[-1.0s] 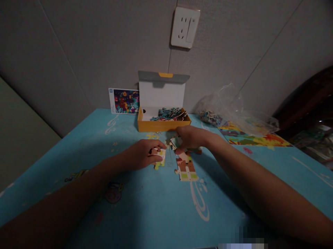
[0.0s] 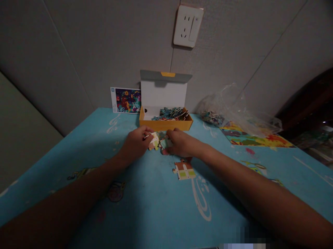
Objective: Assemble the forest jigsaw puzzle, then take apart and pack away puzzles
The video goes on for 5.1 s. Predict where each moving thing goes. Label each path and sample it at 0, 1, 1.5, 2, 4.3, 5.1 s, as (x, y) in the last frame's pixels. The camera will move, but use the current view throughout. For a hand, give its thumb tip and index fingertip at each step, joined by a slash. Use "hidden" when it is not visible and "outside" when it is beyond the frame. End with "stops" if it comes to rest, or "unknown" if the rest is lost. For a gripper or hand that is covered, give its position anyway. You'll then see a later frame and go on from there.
yellow puzzle box: (165, 119) (165, 119) (165, 119) (165, 119) (169, 125) (168, 126)
brown, white and lime puzzle pieces: (152, 141) (153, 134) (153, 119) hidden hidden hidden
stack of pale teal puzzle pieces: (166, 142) (175, 174) (175, 174) (177, 112) hidden hidden
green puzzle piece: (188, 166) (195, 212) (195, 212) (195, 212) hidden hidden
left hand: (152, 136)/(153, 134) (153, 130)/(152, 127) (152, 115)/(152, 114) (153, 118)/(153, 125) (148, 117)/(151, 109) (145, 109)/(145, 111)
right hand: (164, 153)/(167, 139) (184, 185)/(175, 169) (186, 189)/(179, 173) (175, 120)/(177, 105) (187, 114)/(184, 114) (187, 114)/(188, 114)

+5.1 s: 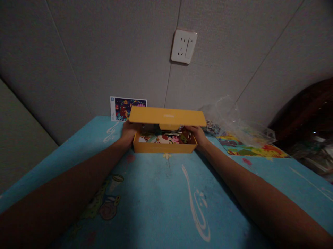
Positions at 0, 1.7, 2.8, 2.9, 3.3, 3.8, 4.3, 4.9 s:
right hand: (184, 124)/(185, 124) (159, 145)/(158, 127) (162, 154)/(153, 136) (162, 155)/(155, 134) (161, 156)/(157, 136) (160, 154)/(160, 133) (160, 154)/(160, 135) (160, 155)/(164, 140)

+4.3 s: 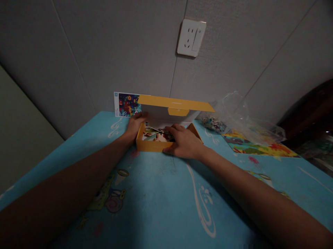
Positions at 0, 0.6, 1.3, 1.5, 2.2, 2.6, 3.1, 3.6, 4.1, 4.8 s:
yellow puzzle box: (167, 136) (167, 135) (166, 133) (166, 133) (163, 129) stops
left hand: (149, 115)/(150, 114) (150, 114)/(148, 117) (138, 111)/(138, 120) (141, 113)/(139, 122) (143, 117)/(143, 120) (142, 118)/(144, 118) (143, 120)/(145, 118) (144, 121)/(144, 119) (142, 120)/(143, 118) (146, 113)/(144, 114)
right hand: (165, 150)/(165, 131) (165, 151)/(168, 136) (203, 118)/(197, 122) (187, 126)/(185, 121) (175, 133)/(185, 116) (178, 132)/(185, 114) (177, 137)/(180, 119) (174, 140)/(177, 124) (172, 146)/(174, 123) (169, 144)/(172, 122)

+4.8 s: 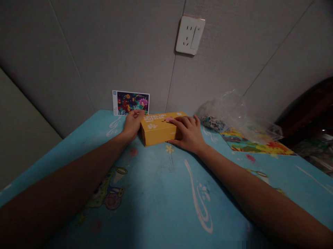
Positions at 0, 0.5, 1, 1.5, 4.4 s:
yellow puzzle box: (163, 129) (179, 118) stops
clear plastic bag: (255, 129) (255, 129) (255, 129) (244, 123) (170, 123)
assembled animal jigsaw puzzle: (258, 145) (258, 145) (258, 145) (258, 145) (249, 147)
left hand: (145, 111)/(143, 113) (159, 123)/(158, 124) (158, 129)/(158, 130) (158, 129)/(158, 131) (157, 121)/(152, 122)
right hand: (168, 142)/(171, 120) (183, 127)/(184, 114) (234, 107)/(235, 94) (235, 130)/(238, 130) (238, 130)/(241, 129)

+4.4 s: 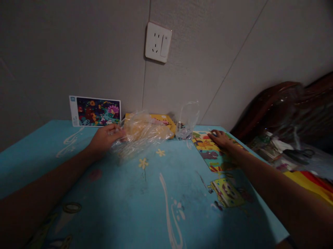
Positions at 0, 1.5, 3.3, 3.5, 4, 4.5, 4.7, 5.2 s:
clear plastic bag: (142, 134) (137, 135) (126, 136) (127, 133) (86, 117) (81, 122) (79, 124) (113, 122)
assembled animal jigsaw puzzle: (219, 149) (162, 223) (164, 230) stops
green treetop puzzle pieces: (198, 136) (133, 171) (125, 176) (125, 176) (124, 166) (126, 166) (122, 164) (131, 154)
orange leopard puzzle pieces: hidden (144, 192) (139, 201) stops
left hand: (127, 133)/(122, 134) (126, 133)/(121, 133) (107, 141)/(105, 138) (111, 146)/(105, 144) (56, 128)/(76, 135) unknown
right hand: (209, 134)/(212, 132) (181, 179)/(195, 170) (118, 167)/(125, 160) (118, 166)/(125, 162) (118, 169)/(127, 170) (124, 163)/(130, 166) (122, 165)/(128, 167) (135, 156)/(139, 154)

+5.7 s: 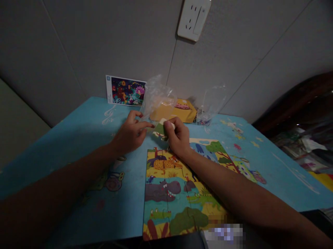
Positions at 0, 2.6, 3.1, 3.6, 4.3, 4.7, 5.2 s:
clear plastic bag: (156, 99) (161, 126) (163, 128) (156, 120) (159, 123) (109, 102) (128, 117)
green treetop puzzle pieces: (162, 129) hidden (165, 130) (158, 121) (160, 114) (89, 96) (111, 117)
left hand: (145, 128)/(152, 126) (161, 134)/(162, 129) (169, 147)/(168, 135) (154, 128)/(153, 119) (162, 136)/(163, 130) (131, 110)/(121, 102) (145, 124)/(143, 126)

